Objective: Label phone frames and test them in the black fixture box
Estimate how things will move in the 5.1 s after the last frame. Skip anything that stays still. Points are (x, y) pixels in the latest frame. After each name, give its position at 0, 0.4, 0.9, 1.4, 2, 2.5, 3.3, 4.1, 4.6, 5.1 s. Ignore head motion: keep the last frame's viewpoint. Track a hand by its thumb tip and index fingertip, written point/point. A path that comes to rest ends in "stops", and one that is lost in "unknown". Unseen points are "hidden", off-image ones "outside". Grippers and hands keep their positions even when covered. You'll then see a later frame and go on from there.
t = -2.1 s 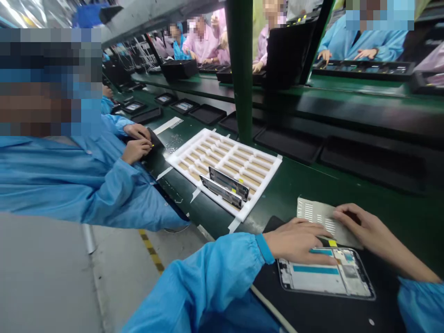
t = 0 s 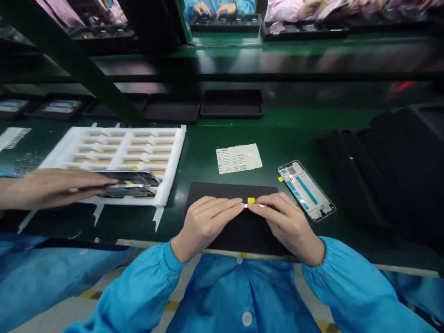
phone frame with yellow tab: (244, 205) (229, 194) (229, 197) (233, 205) (227, 212) (227, 214) (227, 221) (127, 194) (120, 192) (120, 192)
left hand: (234, 212)/(246, 208) (235, 181)/(239, 180) (233, 181)/(236, 182) (225, 202)/(232, 201) (219, 216)/(223, 211) (214, 218)/(221, 214) (205, 225)/(216, 222) (97, 256)/(92, 250) (175, 239)/(180, 235) (264, 247)/(273, 244)
right hand: (267, 212)/(249, 207) (239, 154)/(238, 157) (233, 151)/(234, 154) (242, 193)/(242, 187) (233, 212)/(228, 211) (234, 222)/(222, 205) (243, 226)/(238, 216) (133, 197)/(132, 195) (335, 164)/(344, 149) outside

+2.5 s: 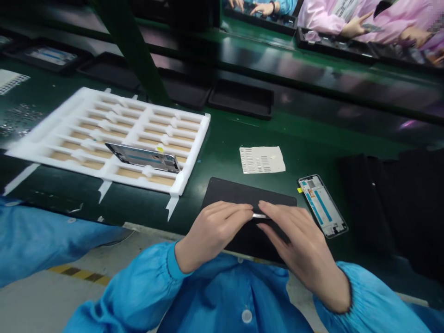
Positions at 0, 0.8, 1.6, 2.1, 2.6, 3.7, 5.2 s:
phone frame with yellow tab: (257, 216) (255, 223) (143, 174) (136, 170) stops
phone frame with yellow tab: outside outside outside outside outside (272, 200) (256, 201)
shallow black tray: outside outside outside outside outside (443, 125) (266, 101)
left hand: (247, 219)/(255, 215) (238, 224)/(249, 223) (117, 238)/(116, 232) (203, 233)/(214, 231) (293, 256)/(301, 254) (280, 192)/(278, 188) (266, 194)/(260, 192)
right hand: (266, 226)/(258, 207) (272, 231)/(268, 220) (154, 179)/(153, 177) (405, 190)/(413, 177) outside (425, 150)/(420, 144) (277, 146)/(275, 150)

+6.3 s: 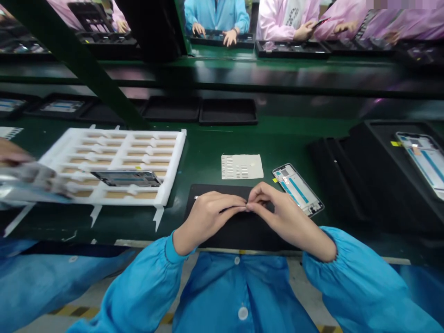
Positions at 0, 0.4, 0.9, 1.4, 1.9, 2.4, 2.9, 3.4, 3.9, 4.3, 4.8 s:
phone frame with yellow tab: (243, 206) (248, 207) (244, 205) (228, 197) (227, 199) (231, 203) (229, 209) (230, 211) (228, 209) (230, 212) (230, 214)
left hand: (242, 208)/(247, 205) (241, 207)/(245, 205) (236, 206)/(244, 203) (234, 180)/(237, 183) (232, 182)/(236, 185) (224, 205)/(228, 197) (219, 213)/(224, 207) (215, 214)/(223, 210) (215, 215)/(222, 210) (216, 215)/(222, 211) (215, 218)/(222, 215)
right hand: (250, 205)/(250, 203) (261, 211)/(260, 212) (264, 211)/(249, 205) (238, 161)/(237, 166) (241, 152)/(240, 156) (239, 196)/(235, 194) (233, 206)/(232, 209) (238, 219)/(226, 206) (230, 211)/(223, 210) (234, 213)/(226, 213) (237, 222)/(224, 216)

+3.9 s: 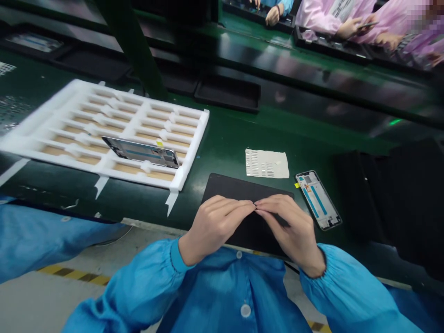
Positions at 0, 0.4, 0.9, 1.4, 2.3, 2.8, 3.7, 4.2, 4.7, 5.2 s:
phone frame with yellow tab: (254, 207) (256, 211) (256, 212) (184, 189) (132, 165) stops
phone frame with yellow tab: outside outside outside outside outside outside (275, 190) (277, 188) (263, 196) (263, 196)
shallow black tray: outside outside outside outside outside outside (356, 105) (268, 95) stops
left hand: (247, 213)/(255, 209) (247, 213)/(255, 210) (247, 216)/(255, 214) (147, 188)/(151, 179) (219, 207)/(229, 199) (378, 264)/(388, 255) (276, 179)/(277, 178) (273, 184)/(271, 189) (269, 188)/(266, 189) (268, 188)/(264, 188)
right hand: (262, 211)/(257, 210) (266, 214)/(260, 213) (265, 224)/(256, 216) (195, 192)/(194, 195) outside outside (339, 124)/(337, 122) (286, 117)/(282, 118) (270, 159)/(269, 163) (290, 144)/(287, 148)

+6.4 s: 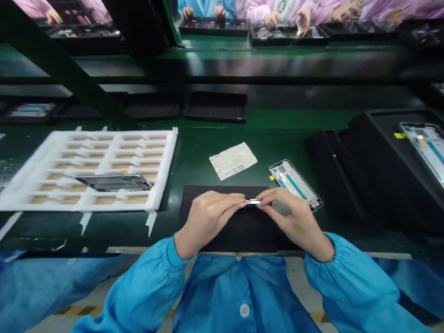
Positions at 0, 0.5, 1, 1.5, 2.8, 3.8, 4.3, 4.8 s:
phone frame with yellow tab: (246, 202) (244, 202) (229, 203) (223, 204) (224, 218) (217, 227) (114, 203) (108, 197)
phone frame with yellow tab: (426, 151) (426, 151) (426, 151) hidden hidden hidden hidden (440, 154)
left hand: (241, 205)/(246, 201) (245, 204)/(247, 200) (234, 190)/(240, 190) (228, 187)/(232, 189) (212, 223)/(218, 218) (193, 233)/(211, 221) (82, 208)/(94, 201) (111, 206)/(121, 188)
right hand: (262, 205)/(261, 206) (268, 208)/(249, 202) (241, 164)/(238, 166) (230, 161)/(231, 165) (225, 220)/(219, 219) (257, 228)/(248, 208) unknown

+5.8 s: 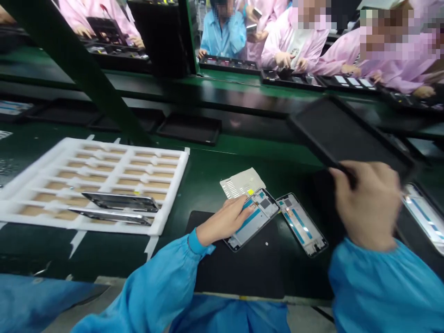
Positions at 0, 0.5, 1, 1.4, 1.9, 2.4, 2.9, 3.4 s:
phone frame with yellow tab: (250, 219) (244, 225) (243, 232) (243, 233) (243, 235) (247, 240) (255, 239) (256, 238)
white label sheet: (242, 183) (242, 183) (242, 188) (242, 188) (252, 201) stops
shallow black tray: (350, 139) (235, 135) (234, 139) stops
left hand: (254, 208)/(256, 203) (251, 213)/(246, 214) (252, 220)/(247, 220) (252, 221)/(248, 220) (254, 227)/(251, 225) (244, 237)/(247, 237) (252, 243)/(257, 241) (253, 241)/(255, 238)
right hand: (334, 172)/(338, 165) (249, 156)/(246, 153) (247, 186)/(246, 190) (254, 178)/(253, 181) (279, 209)/(279, 207) (273, 246)/(267, 242) (270, 241)/(271, 241) (273, 243)/(266, 242)

